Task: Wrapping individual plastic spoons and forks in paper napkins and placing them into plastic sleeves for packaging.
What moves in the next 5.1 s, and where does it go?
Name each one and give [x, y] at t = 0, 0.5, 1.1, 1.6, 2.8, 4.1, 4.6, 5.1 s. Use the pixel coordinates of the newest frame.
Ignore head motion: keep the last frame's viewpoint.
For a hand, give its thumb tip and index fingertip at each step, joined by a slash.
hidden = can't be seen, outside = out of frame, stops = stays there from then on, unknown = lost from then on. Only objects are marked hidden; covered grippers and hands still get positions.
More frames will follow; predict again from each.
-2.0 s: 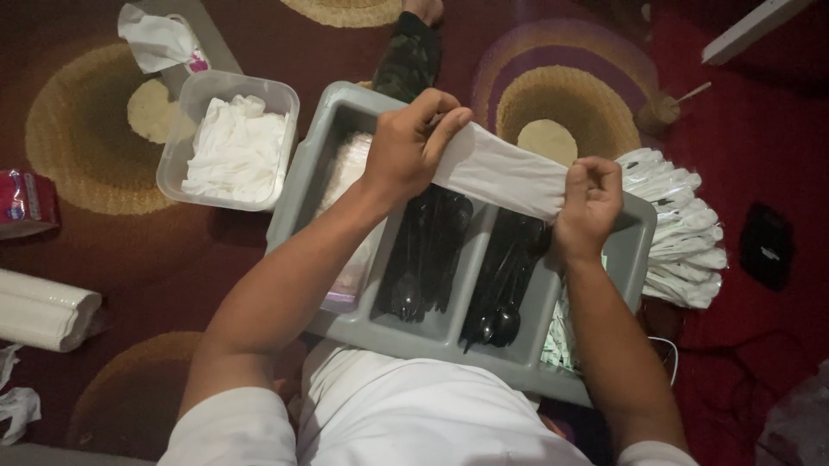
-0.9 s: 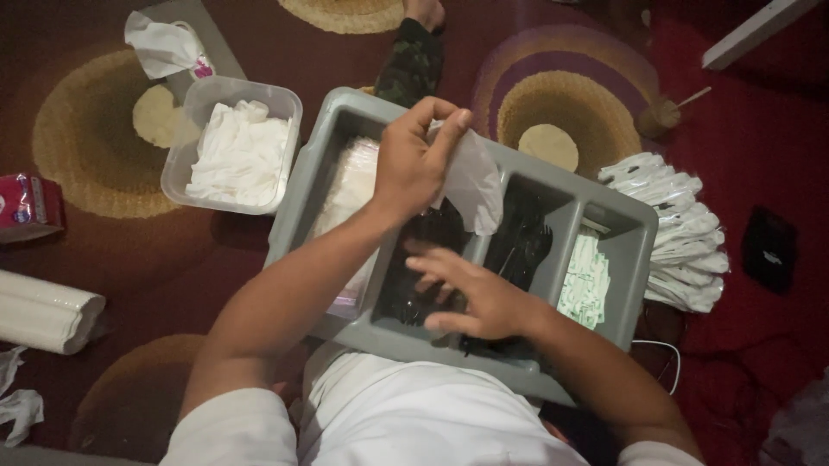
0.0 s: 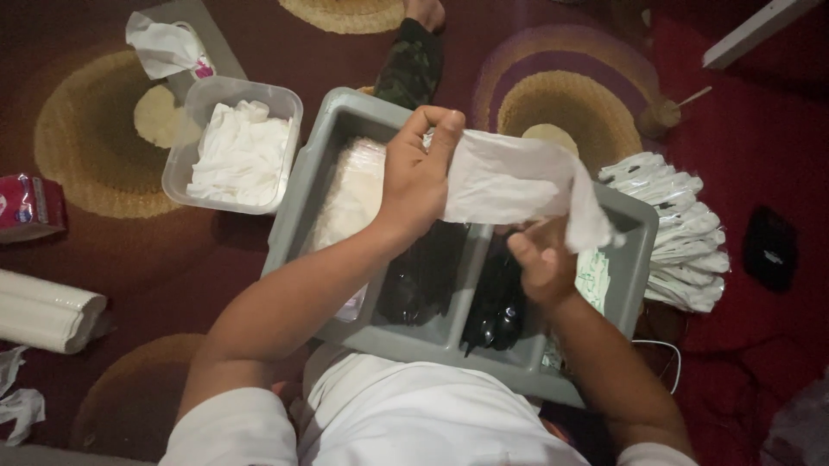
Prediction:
white paper napkin: [521, 179] [538, 184] [570, 177] [588, 193] [562, 196] [539, 195] [535, 196] [535, 206]
black plastic fork: hidden hidden hidden hidden hidden [506, 217] [513, 224] [521, 231]
left hand: [451, 115]/[465, 132] [460, 127]/[468, 144] [482, 156]/[479, 152] [469, 159]/[464, 152] [450, 196]/[446, 203] [507, 203]/[508, 194] [524, 205]/[511, 178] [504, 214]/[508, 208]
right hand: [515, 239]/[546, 194] [568, 214]/[616, 150] [612, 180]/[648, 147] [599, 163]/[652, 145] [567, 179]/[612, 139] [542, 218]/[563, 162] [529, 212]/[564, 161] [543, 199]/[584, 150]

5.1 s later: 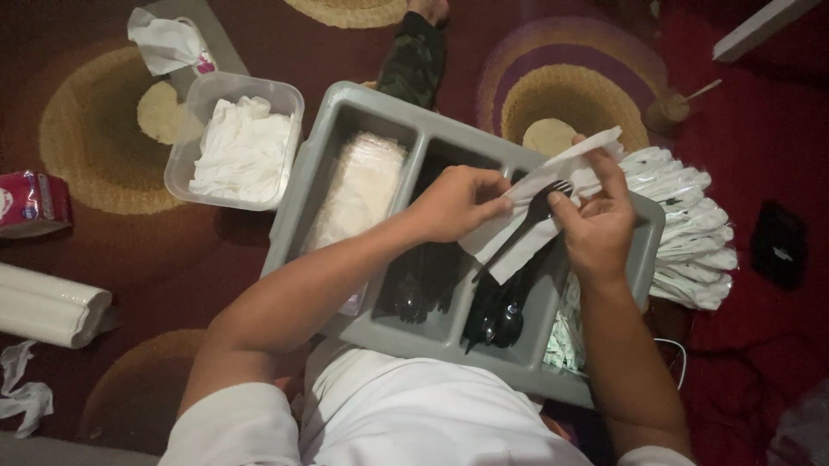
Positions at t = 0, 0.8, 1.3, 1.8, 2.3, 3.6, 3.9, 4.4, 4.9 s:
left hand: [506, 209]/[510, 203] [516, 240]/[512, 216] [515, 246]/[511, 222] [514, 246]/[512, 222] [514, 243]/[514, 223] [518, 225]/[518, 204] [522, 220]/[520, 203] [520, 221]/[517, 205] [491, 154]/[494, 140]
right hand: [545, 194]/[588, 144] [545, 190]/[586, 144] [546, 190]/[586, 145] [551, 187]/[590, 148] [554, 186]/[597, 144] [530, 222]/[542, 185] [520, 236]/[529, 186] [524, 240]/[530, 192] [520, 242]/[522, 202]

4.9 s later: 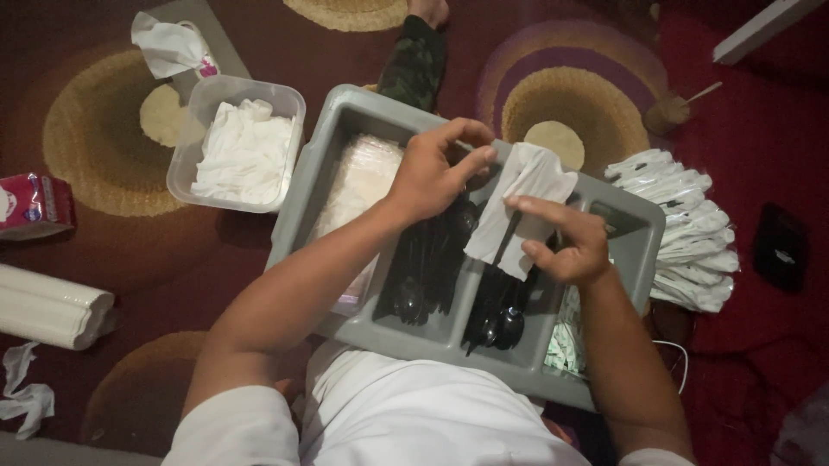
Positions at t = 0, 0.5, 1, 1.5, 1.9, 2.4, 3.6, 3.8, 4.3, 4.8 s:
white paper napkin: [522, 202] [512, 218] [513, 214] [513, 210] [507, 211] [503, 214] [502, 217] [498, 213] [502, 224] [503, 220]
black plastic fork: [516, 217] [504, 231] [513, 233] [512, 231] [506, 231] [498, 233] [494, 236] stops
left hand: [490, 153]/[493, 139] [490, 170]/[505, 159] [489, 164]/[502, 159] [472, 151]/[481, 140] [495, 182]/[488, 171] [495, 190]/[500, 184] [490, 201]/[491, 193] [487, 191]/[488, 184] [494, 208]/[497, 198] [492, 201]/[495, 191]
right hand: [520, 242]/[521, 201] [513, 252]/[505, 217] [532, 249]/[516, 216] [525, 246]/[512, 217] [508, 240]/[499, 216] [502, 246]/[497, 223] [494, 257]/[485, 237] [508, 254]/[506, 221] [535, 207]/[529, 186] [534, 198]/[532, 196]

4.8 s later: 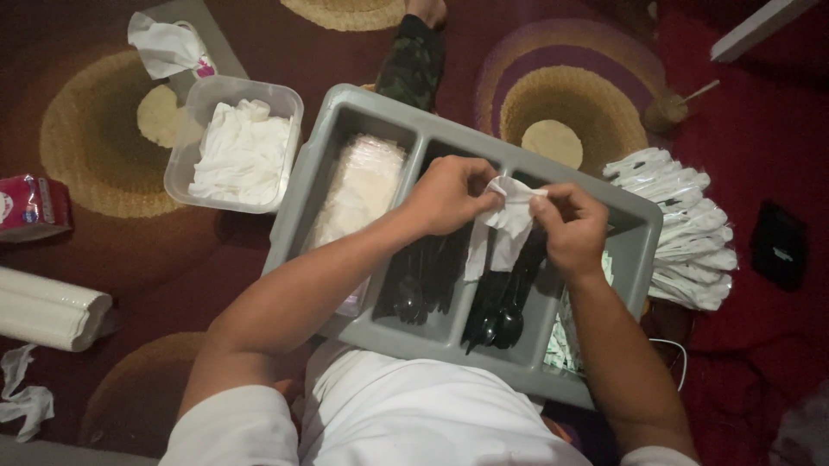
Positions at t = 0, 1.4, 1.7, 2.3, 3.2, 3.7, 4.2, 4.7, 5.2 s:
white paper napkin: [505, 220] [499, 238] [518, 206] [528, 194] [527, 189] [537, 180] [544, 174] [549, 171] [558, 174]
black plastic fork: [492, 236] [505, 245] [513, 215] [523, 198] [523, 192] [533, 184] [538, 180] [543, 176] [552, 178]
left hand: [494, 201]/[497, 191] [510, 225]/[517, 163] [510, 212]/[503, 176] [500, 208]/[502, 203] [501, 214]/[494, 208] [508, 218]/[512, 198] [512, 224]/[514, 206] [516, 216]/[510, 205] [510, 205]/[514, 204]
right hand: [536, 197]/[534, 196] [511, 227]/[504, 202] [539, 198]/[536, 173] [537, 191]/[549, 157] [538, 198]/[554, 162] [521, 208]/[563, 152] [528, 199]/[572, 149] [523, 199]/[571, 153] [536, 196]/[587, 150]

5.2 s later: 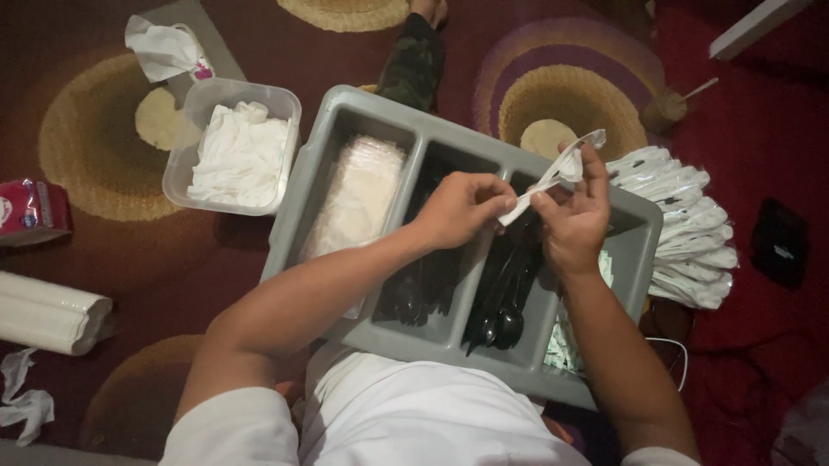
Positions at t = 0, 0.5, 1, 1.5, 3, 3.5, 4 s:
white paper napkin: [556, 173] [563, 169] [564, 160] [666, 139] [776, 127] [649, 141] [563, 146]
black plastic fork: [551, 177] [557, 174] [558, 165] [657, 144] [765, 132] [639, 146] [555, 152]
left hand: [509, 205]/[512, 204] [509, 205]/[518, 205] [508, 209]/[514, 206] [514, 221]/[515, 216] [620, 271]/[609, 268] [521, 160]/[529, 152] [505, 170]/[511, 151]
right hand: [535, 196]/[585, 149] [539, 192]/[592, 147] [531, 196]/[592, 142] [631, 164]/[710, 120] [738, 150]/[803, 115] [614, 163]/[689, 124] [531, 180]/[592, 127]

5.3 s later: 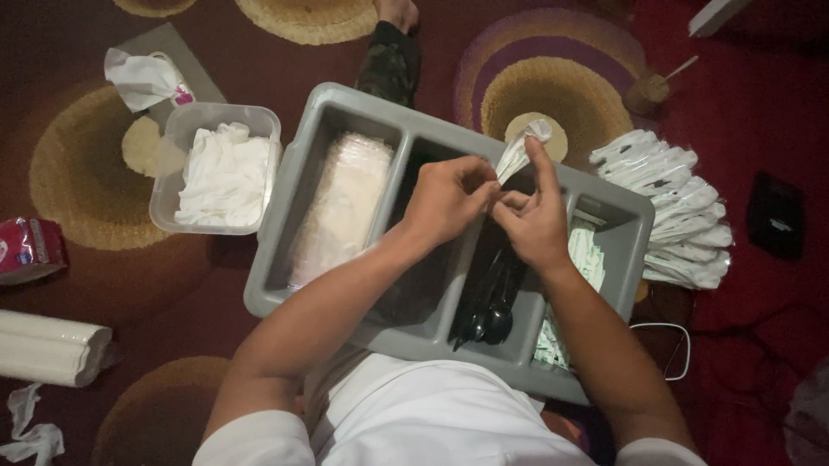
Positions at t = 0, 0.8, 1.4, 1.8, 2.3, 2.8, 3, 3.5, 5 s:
white paper napkin: [521, 150] [526, 151] [529, 152] [535, 153] [543, 153] [549, 153] [552, 153] [566, 150] [562, 158]
black plastic fork: [516, 157] [521, 158] [524, 159] [530, 158] [538, 158] [544, 157] [547, 157] [560, 155] [557, 164]
paper-wrapped toothpick: [508, 168] [513, 167] [515, 169] [518, 171] [524, 173] [528, 174] [529, 174] [535, 179] [533, 190]
left hand: [493, 188]/[493, 181] [489, 194]/[491, 187] [488, 201]/[491, 191] [487, 202]/[489, 195] [494, 208]/[492, 200] [494, 207]/[492, 202] [494, 207]/[492, 205] [453, 181]/[440, 178] [360, 137]/[361, 131]
right hand: [496, 205]/[538, 140] [511, 188]/[546, 138] [508, 188]/[546, 140] [513, 185]/[557, 137] [522, 182]/[570, 135] [530, 178]/[577, 134] [531, 177]/[582, 131] [546, 171]/[602, 129] [546, 187]/[588, 134]

